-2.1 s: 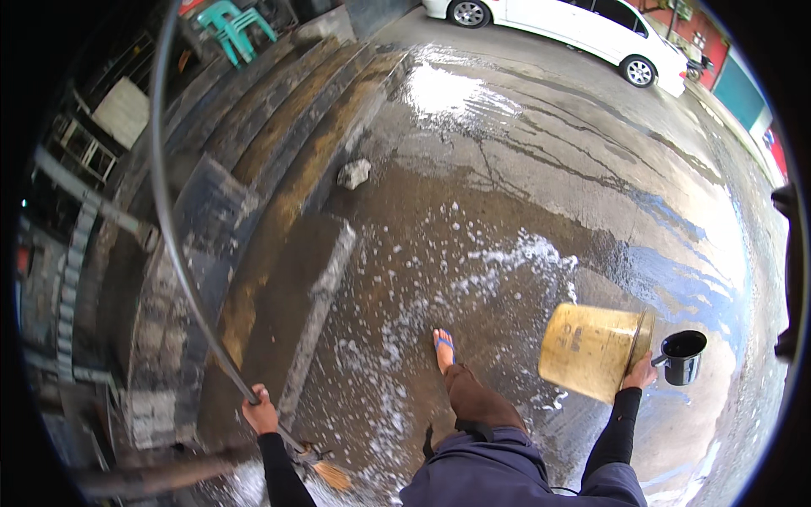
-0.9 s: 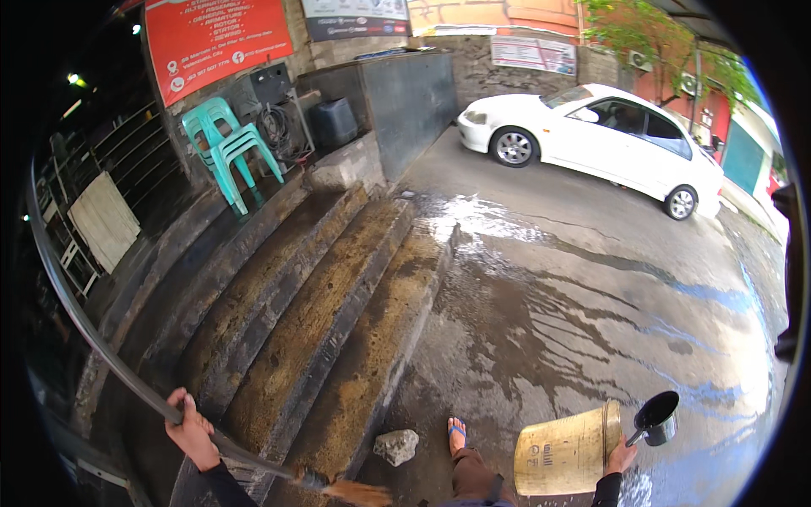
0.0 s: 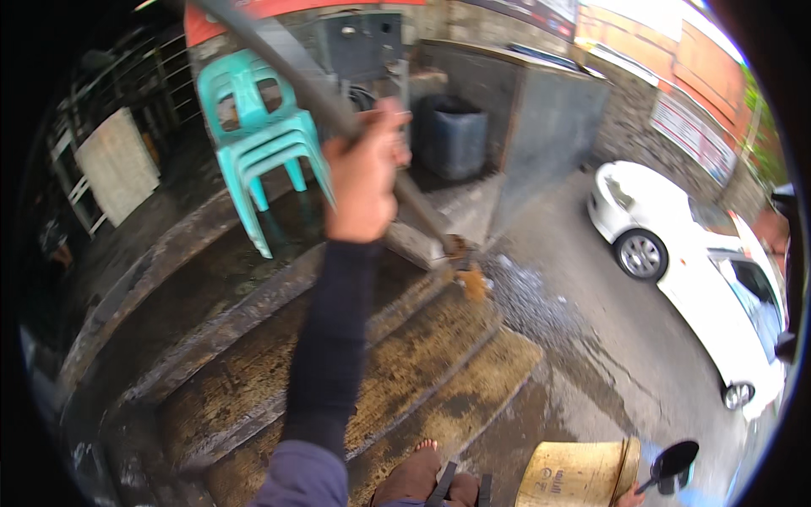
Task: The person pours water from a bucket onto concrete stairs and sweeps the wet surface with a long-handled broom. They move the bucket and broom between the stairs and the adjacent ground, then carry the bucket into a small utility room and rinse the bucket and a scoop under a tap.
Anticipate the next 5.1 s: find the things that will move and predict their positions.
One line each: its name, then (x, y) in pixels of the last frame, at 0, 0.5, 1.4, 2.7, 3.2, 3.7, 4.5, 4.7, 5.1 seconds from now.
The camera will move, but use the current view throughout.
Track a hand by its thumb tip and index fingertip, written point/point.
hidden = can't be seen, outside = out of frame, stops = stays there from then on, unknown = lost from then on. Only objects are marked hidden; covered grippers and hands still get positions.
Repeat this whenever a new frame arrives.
long-handled broom: (361, 142) (444, 117) (413, 130) hidden hidden hidden hidden hidden hidden
yellow plastic bucket: (579, 475) (592, 375) hidden (86, 271) (46, 297) (40, 283) hidden (33, 256) (33, 239)
black plastic water scoop: (674, 465) (677, 329) hidden (93, 248) (49, 291) (43, 277) hidden (32, 258) (34, 236)
left hand: (389, 110)/(394, 113) (464, 115)/(465, 128) (413, 160)/(406, 168) (74, 280)/(71, 299) (41, 299)/(43, 321) (35, 285)/(37, 300) unknown
right hand: (636, 483)/(630, 489) (649, 352)/(649, 364) (566, 182)/(574, 186) (112, 233)/(120, 234) (104, 229)/(105, 228) (136, 186)/(139, 180) (75, 211)/(75, 210) (80, 211)/(81, 209) (67, 221)/(68, 222)

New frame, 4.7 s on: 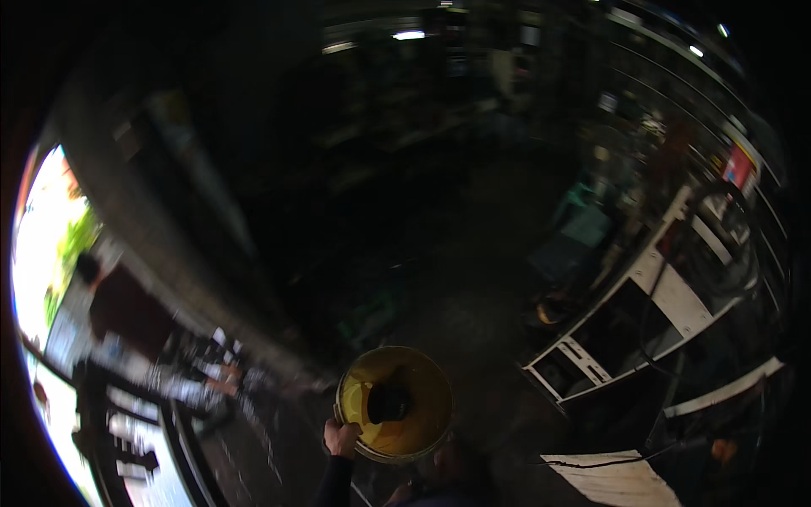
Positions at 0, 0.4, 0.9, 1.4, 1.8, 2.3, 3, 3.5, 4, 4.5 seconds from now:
yellow plastic bucket: (394, 404) (436, 253) (463, 168) (499, 132) (509, 119) (545, 99) (558, 89) (565, 86) (569, 87) (590, 96)
black plastic water scoop: (388, 402) (446, 250) (463, 170) (503, 134) (509, 123) (547, 100) (560, 90) (566, 87) (572, 89) (590, 97)
left hand: (355, 426)/(350, 420) (395, 271)/(389, 266) (436, 169)/(435, 169) (475, 129)/(476, 131) (490, 117)/(491, 119) (531, 97)/(531, 98) (545, 90)/(546, 90) (554, 86)/(555, 86) (560, 85)/(560, 86) (579, 91)/(580, 92)
right hand: outside (526, 372)/(525, 378) (520, 291)/(516, 295) (549, 216)/(547, 218) (546, 168)/(545, 172) (565, 161)/(563, 165) (574, 132)/(573, 136) (581, 127)/(580, 130) (576, 121)/(574, 122) (568, 120)/(566, 120)

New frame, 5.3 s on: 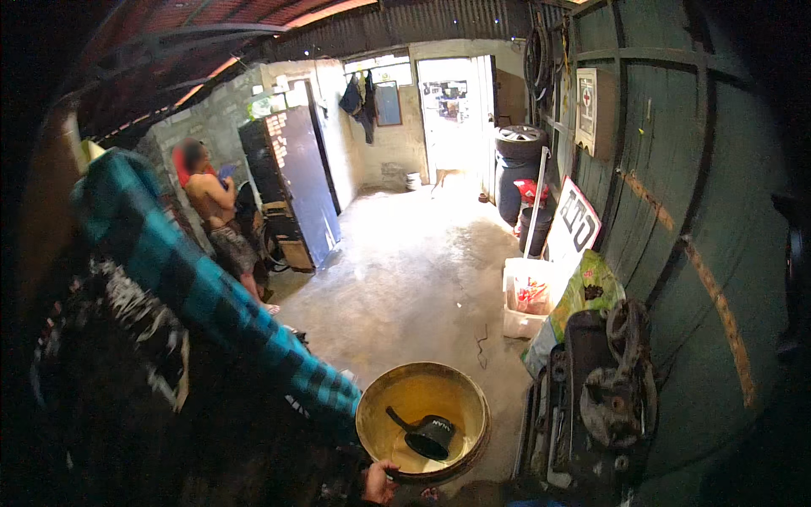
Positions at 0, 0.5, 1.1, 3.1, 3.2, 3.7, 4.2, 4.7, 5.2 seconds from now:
yellow plastic bucket: (422, 422) (446, 262) (418, 191) (342, 167) (342, 175) (339, 177) (339, 177) hidden hidden
black plastic water scoop: (428, 436) (447, 280) (416, 210) (365, 186) (368, 184) (355, 180) (314, 184) (289, 198) (280, 211)
left hand: (391, 460)/(395, 460) (420, 299)/(418, 299) (407, 217)/(406, 218) (353, 179)/(351, 183) (355, 185)/(353, 190) (355, 193)/(351, 200) (308, 207)/(308, 211) (296, 206)/(294, 208) (278, 207)/(276, 208)
right hand: outside (522, 429)/(523, 434) (503, 277)/(505, 280) (370, 182)/(373, 182) (373, 178)/(375, 178) (359, 171)/(361, 172) (320, 180)/(320, 181) (296, 195)/(296, 195) (287, 209)/(286, 209)

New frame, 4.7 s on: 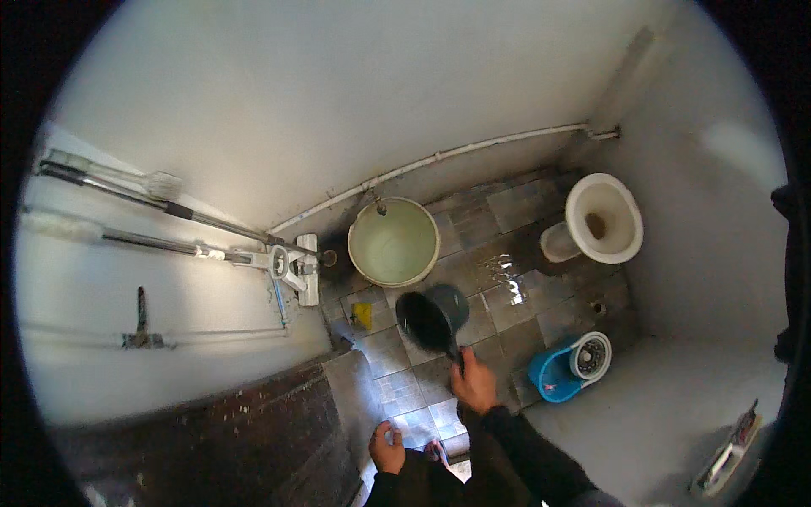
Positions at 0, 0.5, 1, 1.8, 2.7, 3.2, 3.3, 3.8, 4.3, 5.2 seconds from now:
black plastic water scoop: (431, 318) (405, 241) (399, 236) (632, 176) (386, 249) (436, 225) (469, 202) (642, 119) (382, 248) (501, 202)
left hand: (397, 433)/(387, 426) (366, 302)/(358, 294) (380, 195)/(373, 193) (372, 227)/(375, 230) (380, 268)/(376, 273) (430, 246)/(406, 234) (461, 225)/(429, 203) (603, 96)/(600, 53) (376, 260)/(356, 234) (487, 214)/(470, 176)
right hand: (454, 369)/(466, 349) (424, 272)/(430, 259) (424, 258)/(426, 268) (638, 214)/(618, 227) (406, 262)/(415, 266) (482, 236)/(476, 241) (513, 222)/(509, 224) (647, 170)/(650, 171) (609, 286)/(614, 284) (554, 232)/(548, 233)

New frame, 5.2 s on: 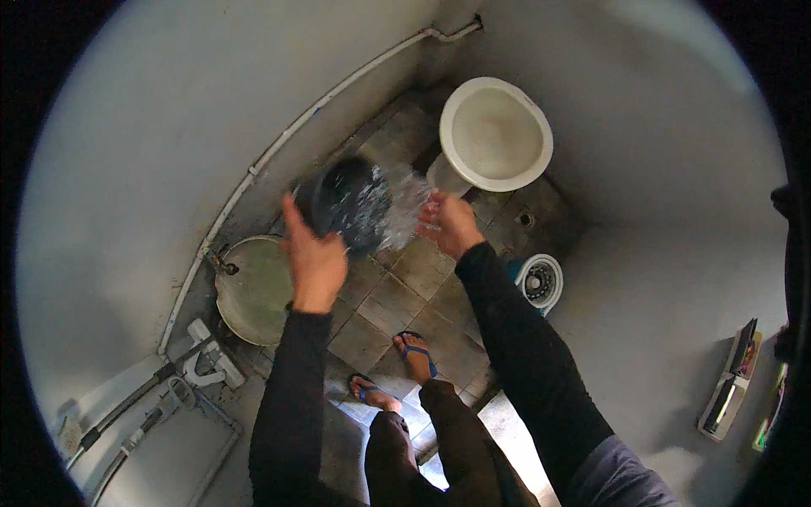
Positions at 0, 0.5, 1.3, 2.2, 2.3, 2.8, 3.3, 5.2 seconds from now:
black plastic water scoop: (342, 207) (561, 25) (272, 300) (475, 61) (526, 32) (275, 279) (286, 299) (398, 258)
blue spin-mop bucket: (535, 284) (535, 284) (535, 284) (535, 284) (535, 284) (535, 284) (535, 284) (521, 299)
left hand: (331, 236)/(287, 196) (505, 20)/outside (276, 314)/(260, 292) (448, 104)/(466, 3) (490, 43)/outside (274, 302)/(229, 277) (281, 311)/(270, 294) (434, 335)/(430, 320)
right hand: (436, 192)/(430, 196) (550, 85)/(548, 78) (541, 322)/(541, 323) (498, 136)/(491, 140) (511, 105)/(509, 108) (555, 171)/(557, 178) (482, 304)/(482, 308) (522, 302)/(535, 287)

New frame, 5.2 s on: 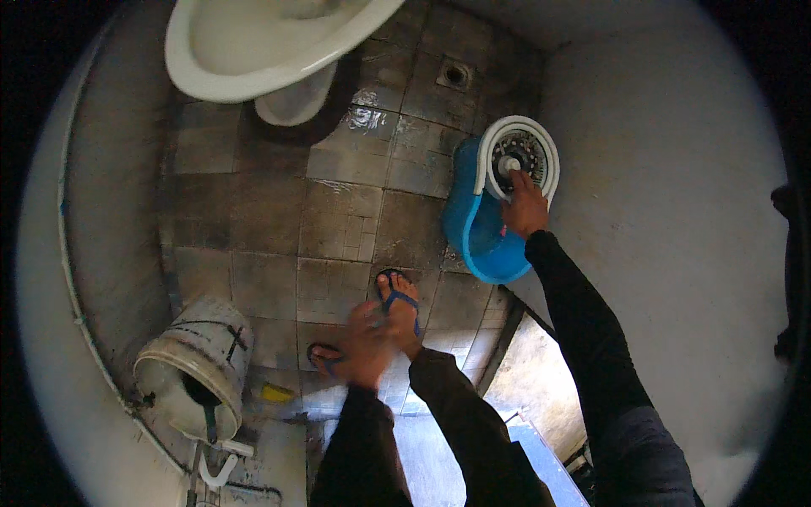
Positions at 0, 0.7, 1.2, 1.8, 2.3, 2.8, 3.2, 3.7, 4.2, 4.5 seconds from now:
blue spin-mop bucket: (499, 200) (488, 218) (488, 230) (715, 306) hidden hidden hidden hidden (647, 349) (513, 371)
left hand: (390, 330)/(376, 307) (453, 285)/(443, 268) (469, 302)/(464, 286) unknown
right hand: (503, 204)/(513, 172) (488, 207)/(489, 185) (485, 208)/(481, 201) (730, 207)/(689, 214) unknown

